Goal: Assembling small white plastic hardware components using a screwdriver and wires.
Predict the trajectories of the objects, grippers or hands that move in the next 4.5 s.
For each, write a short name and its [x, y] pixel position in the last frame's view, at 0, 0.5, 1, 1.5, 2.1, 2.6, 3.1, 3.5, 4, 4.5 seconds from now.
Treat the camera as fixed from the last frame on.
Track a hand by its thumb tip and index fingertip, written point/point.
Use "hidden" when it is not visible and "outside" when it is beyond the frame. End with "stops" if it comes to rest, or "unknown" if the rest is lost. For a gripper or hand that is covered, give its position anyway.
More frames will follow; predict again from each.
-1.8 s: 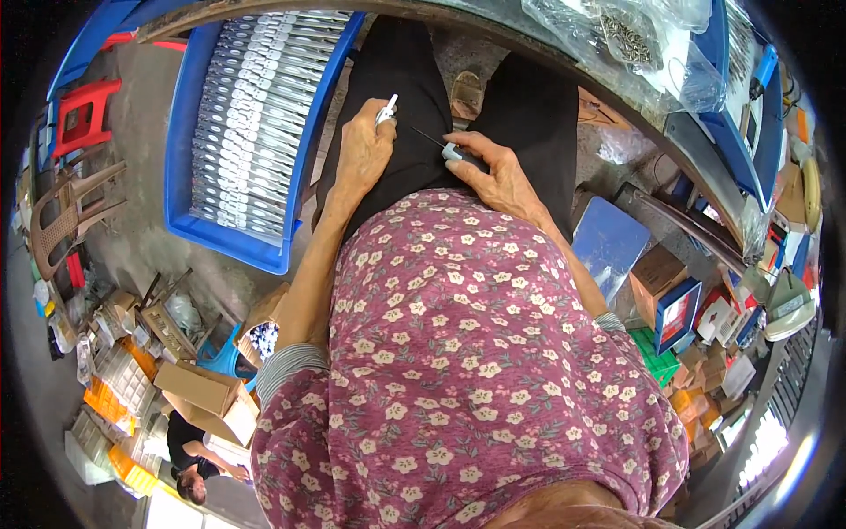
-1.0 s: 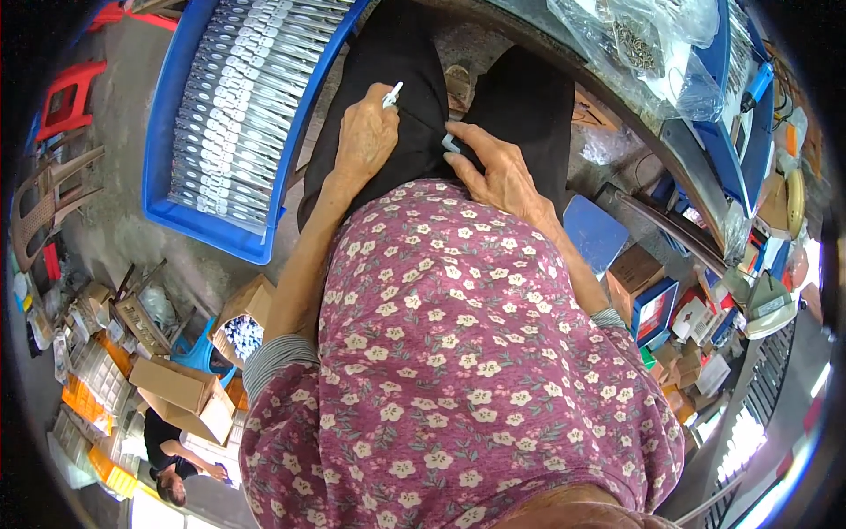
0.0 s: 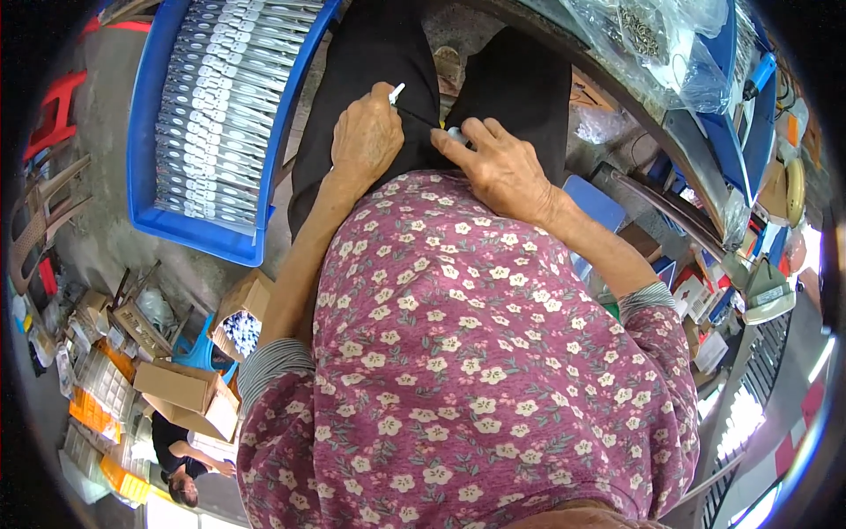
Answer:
gray and black screwdriver: [453, 134] [447, 139] [440, 136] [443, 136] [442, 134] [444, 135] [427, 130] [450, 142] [456, 140] [502, 136]
white and metal drawing compass: [393, 98] [395, 100] [395, 96] [385, 90] [385, 88] [396, 94] [398, 100] [401, 95] [395, 101] [270, 66]
left hand: [388, 108]/[386, 99] [391, 109]/[392, 100] [391, 105]/[389, 96] [385, 95]/[385, 88] [386, 92]/[385, 86] [392, 103]/[388, 93] [394, 106]/[391, 95] [399, 101]/[396, 93] [404, 99]/[401, 95] [279, 73]/[275, 63]
right hand: [465, 164]/[445, 135] [457, 167]/[441, 134] [438, 144]/[431, 129] [441, 144]/[432, 128] [439, 144]/[430, 125] [452, 160]/[439, 124] [442, 160]/[433, 134] [441, 136]/[433, 124] [462, 126]/[442, 117] [506, 128]/[493, 109]

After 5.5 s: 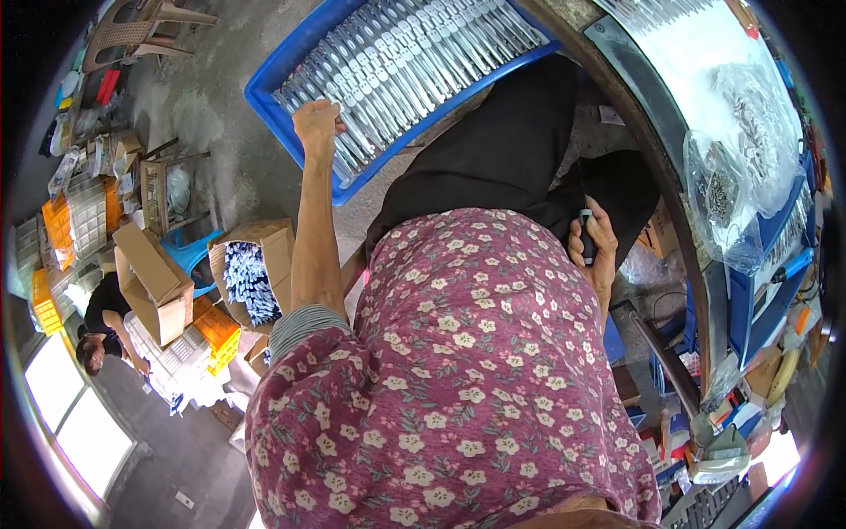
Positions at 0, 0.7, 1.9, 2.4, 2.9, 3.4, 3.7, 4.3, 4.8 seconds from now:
gray and black screwdriver: [586, 222] [581, 219] [577, 218] [577, 219] [575, 212] [567, 212] [562, 211] [564, 209] [552, 187]
white and metal drawing compass: hidden hidden outside hidden [556, 132] [535, 147] [532, 147] [538, 148] [539, 150]
right hand: [595, 220]/[590, 199] [591, 219]/[585, 200] [584, 223]/[578, 203] [584, 222]/[576, 202] [577, 219]/[570, 203] [566, 224]/[565, 200] [560, 224]/[560, 200] [565, 224]/[565, 196] [557, 222]/[558, 192]

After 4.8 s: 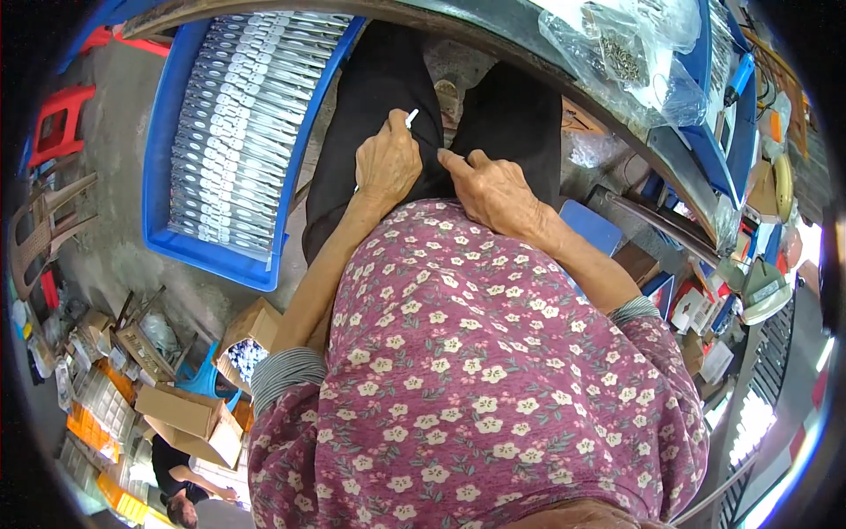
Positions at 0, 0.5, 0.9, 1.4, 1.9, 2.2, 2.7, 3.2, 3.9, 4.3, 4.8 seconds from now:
gray and black screwdriver: [438, 151] [452, 162] [455, 167] [453, 168] [455, 161] [453, 160] [458, 161] [440, 149] [445, 155] stops
right hand: [462, 181]/[446, 152] [452, 160]/[439, 147] [453, 159]/[442, 147] [455, 171]/[447, 156] [455, 168]/[449, 146] [453, 168]/[446, 145] [456, 170]/[450, 147] [463, 171]/[450, 147] [443, 155]/[437, 145] [455, 144]/[437, 136] [454, 161]/[448, 150]

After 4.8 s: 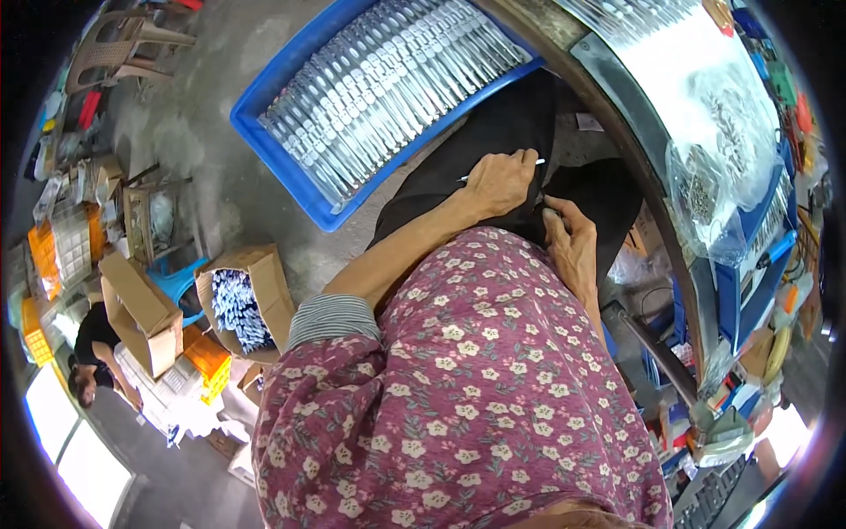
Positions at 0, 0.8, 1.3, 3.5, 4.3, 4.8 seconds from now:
gray and black screwdriver: [546, 206] [564, 230] [556, 232] [549, 228] stops
white and metal drawing compass: [522, 165] [524, 159] [387, 50] [299, 133] hidden hidden
left hand: [525, 174]/[522, 166] [531, 162]/[528, 155] [396, 59]/[399, 51] [302, 130]/[301, 129] outside outside
right hand: [550, 214]/[547, 203] [568, 221]/[561, 207] [559, 221]/[553, 207] [555, 219]/[547, 207] stops

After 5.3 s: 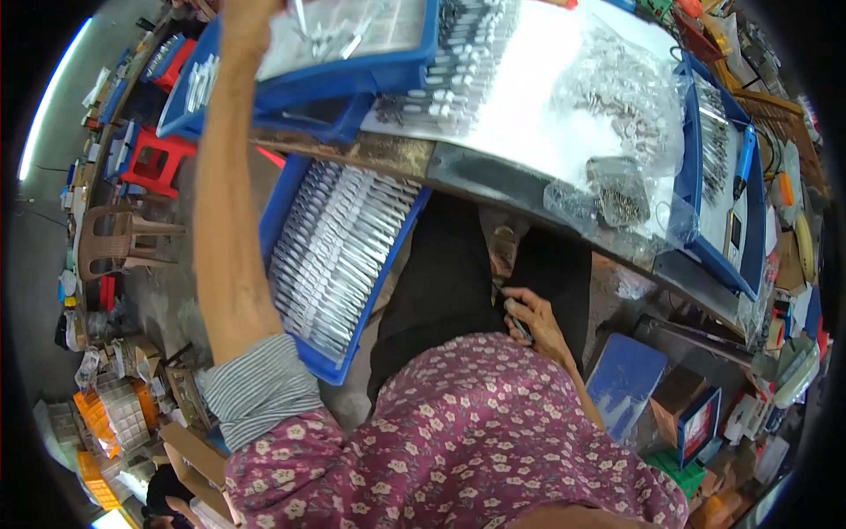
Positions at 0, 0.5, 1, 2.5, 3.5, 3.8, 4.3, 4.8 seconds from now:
gray and black screwdriver: [512, 307] [505, 305] [502, 304] [493, 301] [490, 307] [491, 306] [490, 305] [505, 304]
white and metal drawing compass: [299, 16] [406, 238] [448, 269] [453, 273] [454, 266] [453, 267] [450, 267] [461, 282]
left hand: outside [403, 252]/[418, 229] [446, 273]/[452, 266] [454, 282]/[447, 271] [454, 275]/[447, 266] [452, 272]/[448, 262] [449, 273]/[444, 266] [468, 281]/[461, 274]
right hand: [512, 306]/[504, 294] [506, 311]/[498, 297] [503, 315]/[497, 299] [501, 326]/[490, 300] [491, 300]/[478, 292] [490, 313]/[482, 296] [489, 311]/[482, 298] [507, 323]/[497, 301]

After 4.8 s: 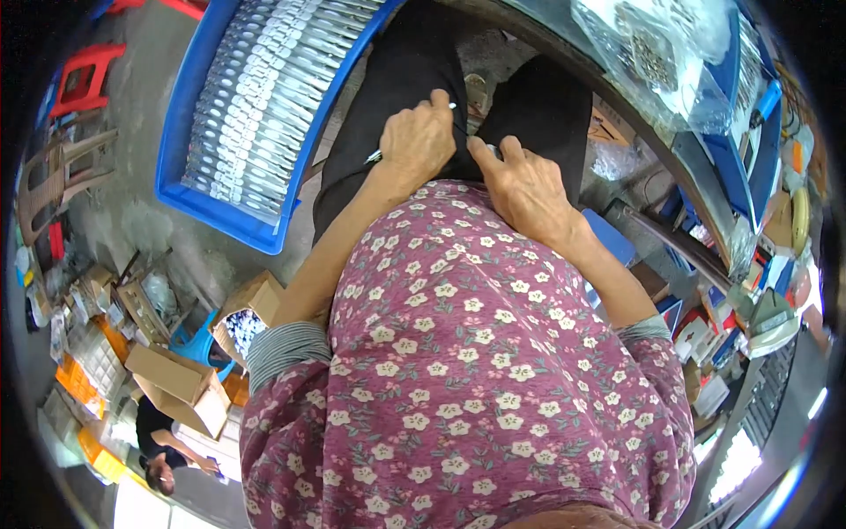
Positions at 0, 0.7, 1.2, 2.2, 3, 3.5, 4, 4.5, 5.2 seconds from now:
white and metal drawing compass: [430, 122] [431, 127] [429, 122] [309, 62] [214, 169] [220, 163] [219, 161] [208, 158] [204, 165]
left hand: [439, 120]/[431, 110] [443, 127]/[439, 116] [443, 122]/[439, 111] [320, 66]/[316, 53] [211, 160]/[209, 162] [222, 152]/[211, 154] [222, 155]/[213, 154] [216, 154]/[206, 155] [215, 155]/[209, 153]
right hand: [491, 175]/[481, 144] [485, 168]/[476, 142] [488, 144]/[478, 137] [497, 155]/[485, 144] [492, 149]/[482, 147] stops

